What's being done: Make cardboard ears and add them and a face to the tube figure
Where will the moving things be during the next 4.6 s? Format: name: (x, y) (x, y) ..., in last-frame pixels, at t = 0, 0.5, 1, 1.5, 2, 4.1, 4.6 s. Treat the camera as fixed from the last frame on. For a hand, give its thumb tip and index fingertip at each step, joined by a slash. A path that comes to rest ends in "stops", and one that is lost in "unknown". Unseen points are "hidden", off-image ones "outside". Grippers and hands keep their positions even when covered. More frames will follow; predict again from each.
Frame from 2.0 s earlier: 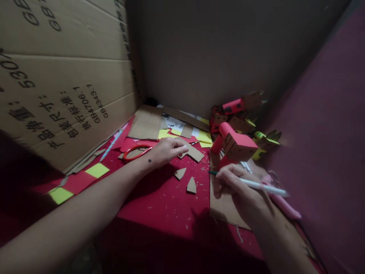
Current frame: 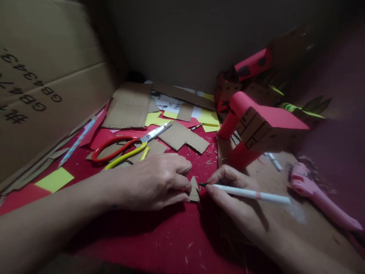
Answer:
white marker with dark green tip: (246, 193) (246, 190) (242, 191) (236, 185) (255, 183) (183, 135) (195, 160)
white marker with magenta tip: (274, 161) (274, 161) (274, 161) (274, 161) (274, 161) hidden (258, 199)
left hand: (188, 193)/(185, 196) (191, 190)/(185, 193) (190, 190)/(177, 198) (188, 186)/(186, 194) (187, 178)/(204, 156) (173, 134)/(179, 124) (199, 187)/(201, 185)
right hand: (206, 185)/(210, 190) (207, 181)/(210, 186) (205, 181)/(208, 187) (205, 182)/(210, 185) (220, 177)/(222, 178) unknown

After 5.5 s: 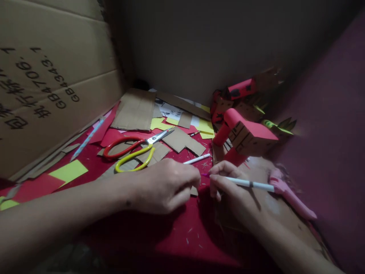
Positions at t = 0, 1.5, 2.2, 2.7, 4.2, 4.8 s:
white marker with magenta tip: (241, 183) (220, 180) (222, 178) (223, 179) (219, 177) (220, 178)
left hand: (189, 184)/(193, 190) (178, 204)/(185, 199) (179, 203)/(187, 200) (180, 204)/(189, 199) (178, 208)/(185, 202) (178, 206)/(185, 199)
right hand: (209, 173)/(212, 175) (198, 176)/(201, 185) (200, 177)/(202, 186) (200, 178)/(203, 188) (197, 175)/(200, 184) (197, 176)/(200, 185)

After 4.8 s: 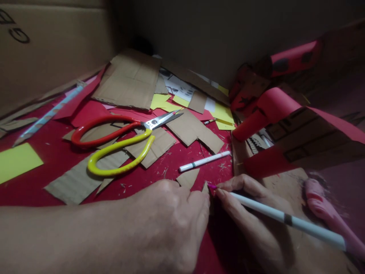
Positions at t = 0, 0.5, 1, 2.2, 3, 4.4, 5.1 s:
white marker with magenta tip: (277, 215) (278, 215) (278, 213) (275, 211) (273, 209) (274, 207) (276, 207)
left hand: (184, 231)/(194, 218) (185, 231)/(195, 218) (186, 231)/(195, 221) (185, 224)/(196, 218) (184, 224)/(192, 224) (183, 223)/(199, 217) (186, 225)/(197, 218)
right hand: (217, 188)/(219, 200) (217, 187)/(220, 200) (219, 188)/(219, 193) (222, 187)/(225, 202) (223, 185)/(223, 199) (229, 181)/(224, 196) (220, 186)/(224, 198)

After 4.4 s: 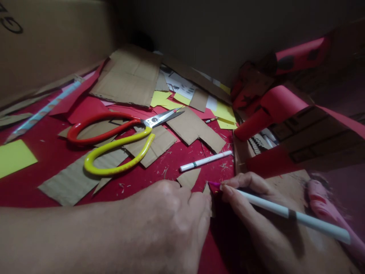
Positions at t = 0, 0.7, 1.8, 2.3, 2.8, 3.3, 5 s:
left hand: (183, 225)/(200, 218) (186, 227)/(197, 220) (182, 227)/(191, 229) (184, 227)/(192, 228) (187, 223)/(197, 222) (196, 223)/(211, 208) (209, 258)/(209, 218)
right hand: (232, 182)/(226, 197) (222, 187)/(226, 199) (219, 183)/(221, 202) (222, 185)/(222, 201) (223, 193)/(221, 203) (222, 194)/(226, 208) (224, 189)/(230, 205)

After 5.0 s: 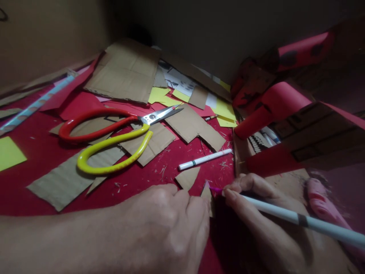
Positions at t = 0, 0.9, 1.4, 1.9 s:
left hand: (208, 259)/(208, 218) (193, 221)/(207, 213) (194, 222)/(207, 213) (195, 220)/(206, 215)
right hand: (224, 188)/(230, 205) (232, 192)/(234, 211) (229, 191)/(240, 211) (230, 192)/(240, 214)

